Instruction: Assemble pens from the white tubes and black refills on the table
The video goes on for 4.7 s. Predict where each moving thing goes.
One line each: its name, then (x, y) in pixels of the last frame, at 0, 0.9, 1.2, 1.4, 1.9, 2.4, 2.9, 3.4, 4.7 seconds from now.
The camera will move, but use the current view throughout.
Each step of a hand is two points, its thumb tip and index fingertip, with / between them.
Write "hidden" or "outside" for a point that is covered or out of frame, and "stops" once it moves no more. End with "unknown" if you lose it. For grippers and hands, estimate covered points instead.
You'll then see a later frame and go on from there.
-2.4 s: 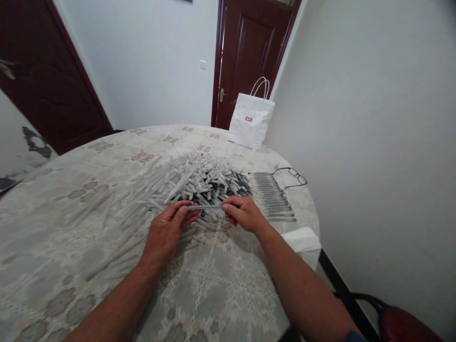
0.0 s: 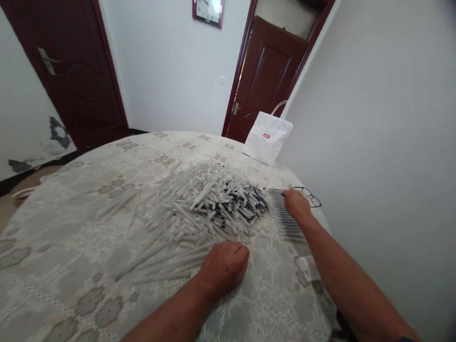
black refill: hidden hidden hidden hidden hidden hidden hidden (254, 210) (246, 221)
left hand: (245, 259)/(244, 263) (240, 253)/(239, 250) (222, 245)/(225, 242) (215, 248)/(219, 243) (227, 237)/(230, 233) (233, 218)/(234, 219) (232, 221)/(231, 223) (234, 223)/(233, 225) (240, 228)/(241, 238)
right hand: (288, 196)/(285, 196) (242, 222)/(240, 218) (244, 227)/(243, 222) (240, 228)/(240, 225) (253, 215)/(252, 214) (248, 222)/(239, 218) (266, 215)/(264, 214) (261, 213)/(257, 211) (255, 210)/(248, 210)

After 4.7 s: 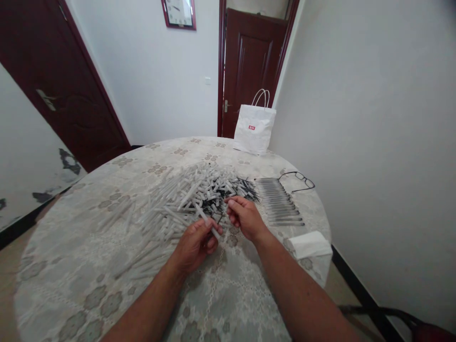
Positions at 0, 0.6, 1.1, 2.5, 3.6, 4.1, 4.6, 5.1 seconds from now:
white pen tube: (208, 222) (198, 217) (198, 215) (189, 212) (185, 213) (187, 214) (189, 215) (192, 213)
black refill: (223, 214) (233, 205) (232, 203) hidden hidden hidden hidden hidden
small pen tip: hidden hidden hidden hidden hidden hidden (222, 203) (215, 211)
left hand: (213, 221)/(216, 230) (203, 214)/(207, 213) (202, 214)/(206, 211) (187, 209)/(193, 209) (187, 209)/(193, 210) (189, 210)/(194, 211) (193, 212)/(197, 212) (195, 212)/(199, 210)
right hand: (230, 202)/(226, 203) (251, 191)/(250, 196) (248, 192)/(247, 197) (232, 207)/(230, 206) (213, 228)/(213, 228) (214, 230)/(214, 228) (222, 211)/(221, 206) (218, 215)/(218, 210)

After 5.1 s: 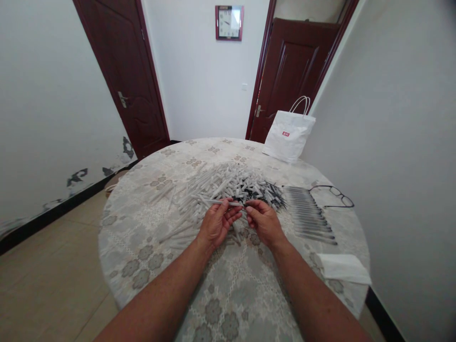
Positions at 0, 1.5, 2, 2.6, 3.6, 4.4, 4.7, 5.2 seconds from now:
left hand: (228, 201)/(231, 201) (236, 206)/(238, 205) stops
right hand: (248, 209)/(247, 205) (249, 208)/(247, 216) (250, 209)/(249, 215) (249, 210)/(246, 208) (252, 208)/(249, 209) stops

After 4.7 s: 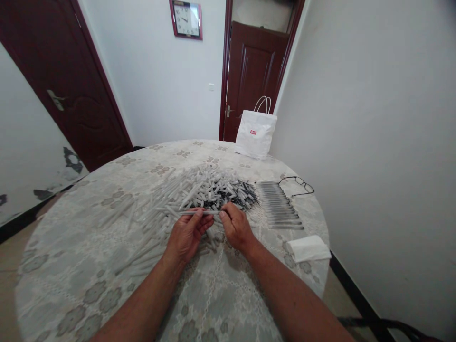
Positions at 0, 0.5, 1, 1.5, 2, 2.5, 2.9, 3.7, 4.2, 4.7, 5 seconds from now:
white pen tube: (202, 213) (201, 213) (201, 214) (202, 216) (202, 214) (203, 213) (236, 194) (228, 198) (226, 204) (222, 208) (218, 210)
left hand: (203, 211)/(202, 210) (203, 211)/(202, 211) (203, 212)/(202, 213) (203, 213)/(203, 214) (202, 212)/(203, 213) (205, 213)/(205, 213) (217, 232)/(217, 223) (217, 233)/(216, 235) (199, 211)/(201, 210) (206, 215)/(207, 212) (204, 214)/(207, 212)
right hand: (223, 213)/(221, 217) (221, 214)/(220, 216) (222, 212)/(224, 223) (223, 213)/(224, 225) (223, 211)/(224, 225) (222, 212)/(220, 216) (245, 198)/(243, 196) (242, 200)/(237, 199) (242, 199)/(240, 201) (238, 201)/(237, 203) (234, 206)/(232, 205)

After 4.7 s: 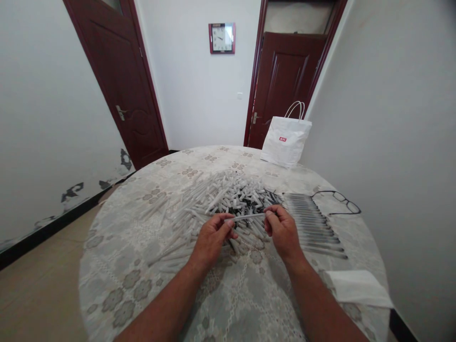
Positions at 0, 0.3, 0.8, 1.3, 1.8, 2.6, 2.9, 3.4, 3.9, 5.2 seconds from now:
white pen tube: (249, 217) (245, 218) (244, 220) (245, 222) (286, 216) (295, 193) (294, 194) hidden hidden hidden
left hand: (233, 221)/(233, 218) (231, 221)/(233, 219) (232, 221)/(234, 221) (236, 222)/(236, 222) (258, 258)/(260, 252) (265, 277)/(263, 282) (267, 278)/(264, 282) (268, 278)/(264, 280) (264, 265)/(267, 265) (249, 233)/(248, 235)
right hand: (267, 212)/(265, 214) (262, 216)/(259, 215) (259, 219)/(257, 219) (258, 223)/(257, 224) (294, 221)/(289, 219) (299, 197)/(298, 195) (302, 197)/(301, 196) (272, 228)/(273, 228) (266, 230)/(267, 230) (285, 216)/(281, 211)

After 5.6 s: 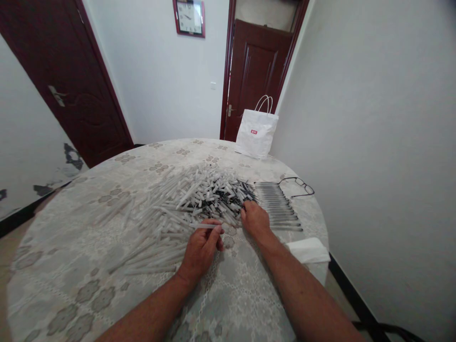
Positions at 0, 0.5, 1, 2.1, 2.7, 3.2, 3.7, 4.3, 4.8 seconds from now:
white pen tube: (204, 226) (201, 223) (208, 227) (184, 210) (184, 211) (205, 220) stops
black refill: (242, 204) (234, 210) (224, 221) hidden hidden hidden hidden hidden hidden
left hand: (220, 227)/(222, 228) (215, 226)/(217, 225) (222, 232)/(223, 231) (186, 207)/(189, 210) (186, 207)/(190, 209) (213, 219)/(213, 217) (208, 217)/(210, 215) stops
right hand: (243, 210)/(244, 209) (243, 217)/(239, 216) (230, 222)/(225, 208) (237, 214)/(234, 214) (237, 214)/(236, 214) (229, 219)/(226, 220) (242, 210)/(237, 205) (254, 220)/(252, 220) (251, 220)/(248, 221)

